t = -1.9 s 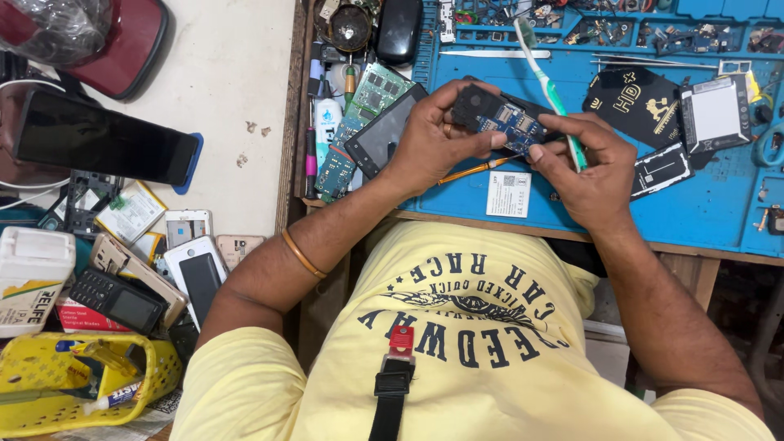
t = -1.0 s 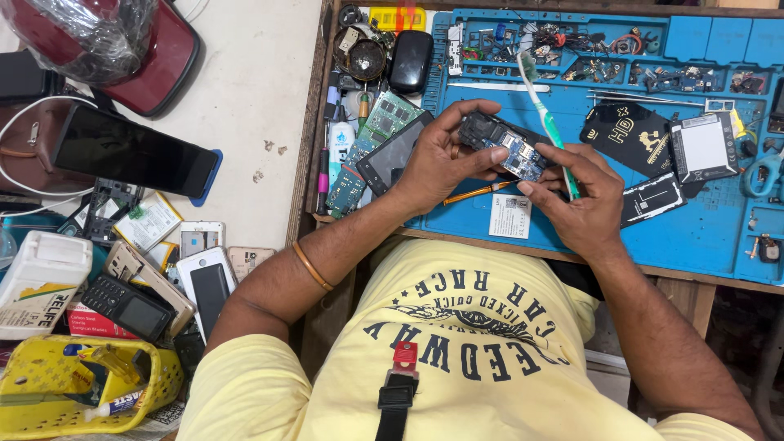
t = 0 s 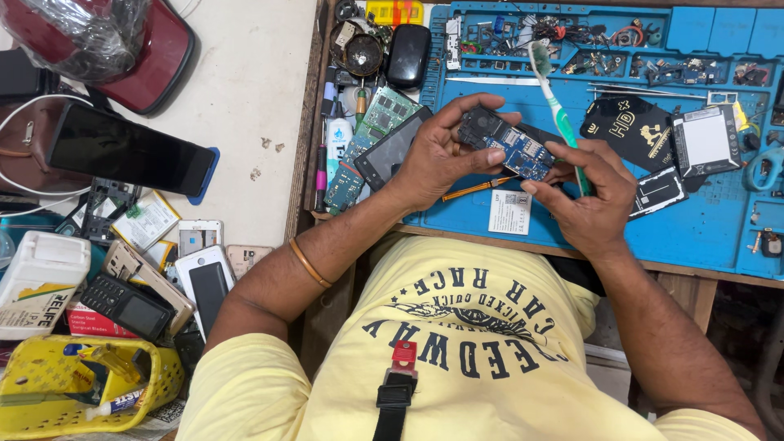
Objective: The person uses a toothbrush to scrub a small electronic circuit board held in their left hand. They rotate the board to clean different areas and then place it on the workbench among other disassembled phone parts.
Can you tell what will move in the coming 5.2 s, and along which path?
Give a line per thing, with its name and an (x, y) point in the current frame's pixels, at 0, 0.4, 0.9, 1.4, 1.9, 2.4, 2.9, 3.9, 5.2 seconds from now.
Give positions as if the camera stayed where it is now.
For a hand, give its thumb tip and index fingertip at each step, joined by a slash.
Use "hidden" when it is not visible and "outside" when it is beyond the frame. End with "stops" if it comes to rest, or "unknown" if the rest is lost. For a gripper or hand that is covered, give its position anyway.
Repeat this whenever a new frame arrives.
blue phone circuit board: (508, 143) (512, 144) (517, 141) (516, 139) (519, 174) (524, 175) (525, 176) (466, 96) (505, 128)
green and white toothbrush: (560, 116) (564, 113) (573, 111) (557, 128) (538, 137) (529, 142) (528, 145) (550, 151) (533, 176)
left hand: (498, 154)/(501, 100) (468, 115)/(497, 109) (468, 116)/(502, 112) (489, 142)/(503, 137) (503, 169)/(514, 165) (510, 179)/(507, 182) (509, 180)/(514, 174) (456, 111)/(457, 91) (480, 132)/(501, 117)
right hand: (527, 184)/(550, 146) (531, 178)/(553, 138) (537, 178)/(560, 139) (516, 199)/(545, 162) (535, 177)/(536, 173) (532, 185)/(532, 178) (536, 183)/(535, 182) (563, 161)/(558, 154) (551, 185)/(539, 165)

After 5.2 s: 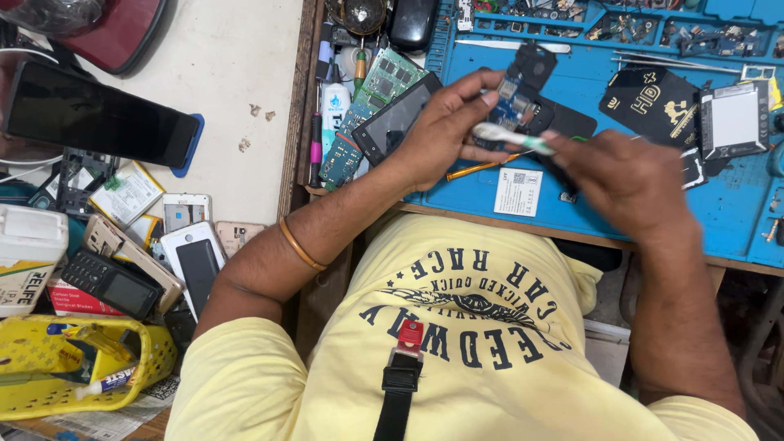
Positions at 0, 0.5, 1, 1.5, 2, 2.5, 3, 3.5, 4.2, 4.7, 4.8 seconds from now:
blue phone circuit board: (518, 92) (512, 81) (515, 84) (496, 65) (501, 71) (512, 89) (515, 85) (518, 86) (519, 94) (538, 117) (542, 127)
green and white toothbrush: (545, 147) (553, 136) (569, 121) (574, 131) (560, 135) (541, 147) (568, 145) (540, 149) (572, 117) (628, 99) (611, 106)
left hand: (491, 95)/(515, 79) (485, 92)/(507, 64) (482, 95)/(507, 66) (469, 78)/(488, 48) (476, 88)/(495, 61) (486, 100)/(506, 71) (486, 99)/(509, 72) (488, 100)/(509, 68) (491, 105)/(511, 73) (504, 126)/(527, 99) (511, 133)/(533, 111)
right hand: (564, 157)/(553, 135) (576, 149)/(569, 121) (578, 142)/(572, 120) (589, 145)/(581, 123) (571, 151)/(561, 124) (561, 158)/(550, 130) (576, 157)/(567, 132) (559, 162)/(551, 136) (593, 133)/(592, 111) (593, 135)/(603, 108) (580, 139)/(592, 106)

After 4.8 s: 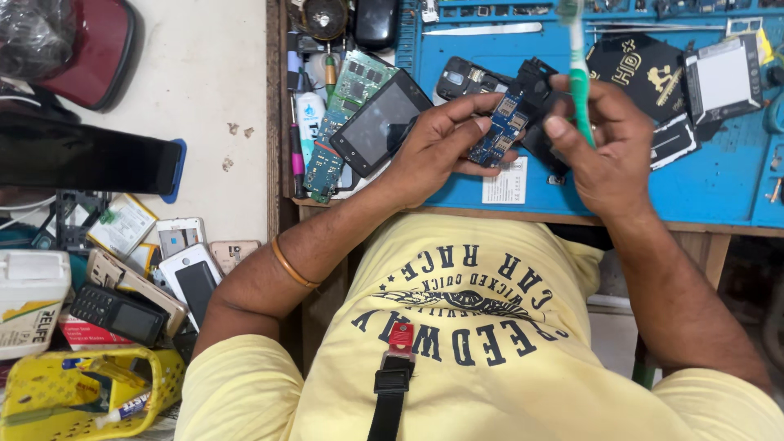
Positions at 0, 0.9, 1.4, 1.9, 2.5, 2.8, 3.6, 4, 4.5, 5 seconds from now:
blue phone circuit board: (513, 113) (518, 119) (516, 124) (516, 114) (519, 120) (515, 113) (475, 58) (488, 60) (488, 51) (478, 53)
green and white toothbrush: (579, 83) (521, 136) (582, 96) (543, 116) (529, 131) (577, 94) (543, 92) (535, 95) (541, 85) (533, 111)
left hand: (482, 123)/(504, 97) (490, 138)/(508, 112) (489, 132)/(508, 111) (489, 130)/(506, 105) (498, 142)/(511, 117) (483, 124)/(501, 99) (439, 76)/(464, 56) (448, 84)/(474, 58) (448, 88)/(471, 55) (447, 81)/(464, 70)
right hand: (551, 122)/(561, 86) (524, 142)/(536, 124) (571, 105)/(577, 97) (529, 129)/(548, 114) (539, 130)/(549, 115) (561, 111)/(571, 92) (556, 106)/(559, 84) (556, 112)/(556, 87) (551, 112)/(553, 88) (556, 126)/(546, 101)

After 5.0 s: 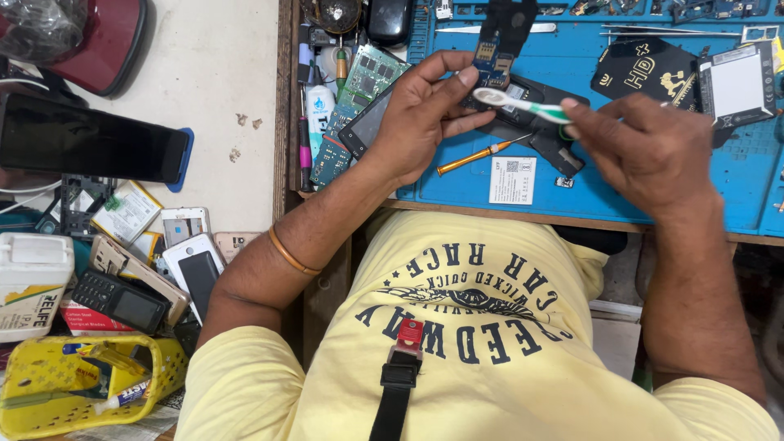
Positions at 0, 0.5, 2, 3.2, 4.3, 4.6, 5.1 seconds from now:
blue phone circuit board: (499, 51) (492, 57) (475, 42) (491, 43) (517, 67) (518, 68) (540, 125)
green and white toothbrush: (551, 113) (572, 101) (540, 121) (544, 100) (574, 67) (570, 72) (611, 40)
left hand: (466, 79)/(483, 69) (466, 78)/(475, 79) (456, 69)/(466, 63) (473, 95)/(479, 43) (482, 105)/(493, 56) (484, 112)/(498, 65) (497, 149)/(526, 112)
right hand: (573, 129)/(565, 103) (593, 115)/(594, 96) (563, 134)/(552, 113) (562, 119)/(561, 94) (581, 100)/(585, 69) (583, 96)/(589, 64) (614, 96)/(592, 87)

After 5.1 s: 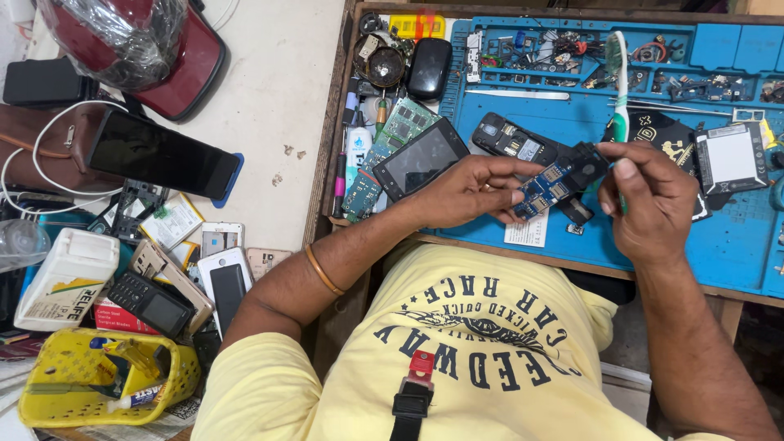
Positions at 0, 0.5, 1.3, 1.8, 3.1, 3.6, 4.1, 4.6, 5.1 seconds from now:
blue phone circuit board: (559, 181) (555, 190) (519, 159) (495, 131) (571, 154) (557, 149) (544, 153) (546, 156) (547, 159)
green and white toothbrush: (620, 116) (586, 141) (583, 148) (591, 134) (625, 122) (604, 124) (621, 122) stops
left hand: (520, 198)/(546, 169) (519, 199)/(542, 180) (501, 153)/(520, 135) (472, 115)/(507, 104) (504, 151)/(534, 151) (494, 134)/(510, 150) (489, 127)/(509, 144) (496, 133)/(506, 153) (503, 142)/(520, 129)
right hand: (624, 161)/(604, 153) (574, 200)/(578, 191) (569, 193)/(570, 186) (595, 174)/(593, 152) (623, 161)/(610, 177) (605, 169)/(598, 179) (583, 184)/(600, 153) (572, 188)/(600, 145) (567, 194)/(594, 158)

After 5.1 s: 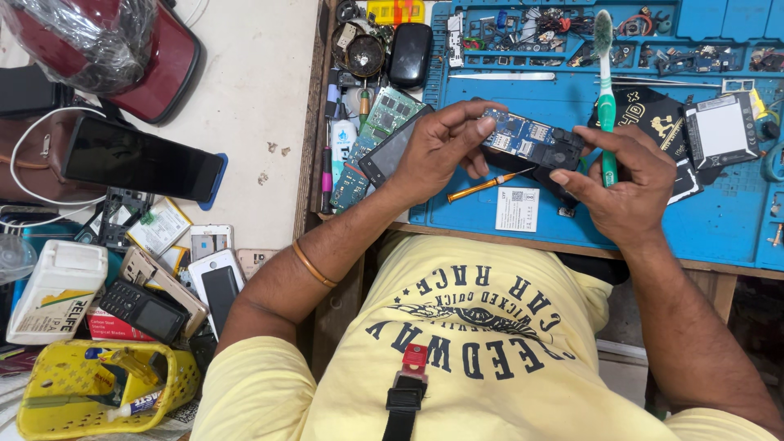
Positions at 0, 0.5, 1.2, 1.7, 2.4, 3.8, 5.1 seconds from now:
blue phone circuit board: (532, 140) (530, 141) (584, 123) (638, 98) (640, 105) (671, 108) (649, 110)
green and white toothbrush: (606, 103) (607, 108) (655, 97) (689, 105) (691, 114) (706, 139) (680, 161)
black keypad phone: (502, 127) (502, 127) (502, 127) (502, 127) (500, 150) (513, 148) (527, 149)
left hand: (485, 125)/(503, 111) (482, 126)/(503, 107) (452, 99)/(464, 96) (482, 142)/(487, 110) (472, 152)/(476, 146) (496, 172)/(489, 123) (391, 109)/(371, 93)
right hand: (554, 175)/(579, 137) (548, 183)/(579, 137) (643, 136)/(633, 175) (703, 125)/(666, 160) (705, 129)/(668, 156) (718, 134)/(673, 145) (691, 149)/(656, 148)

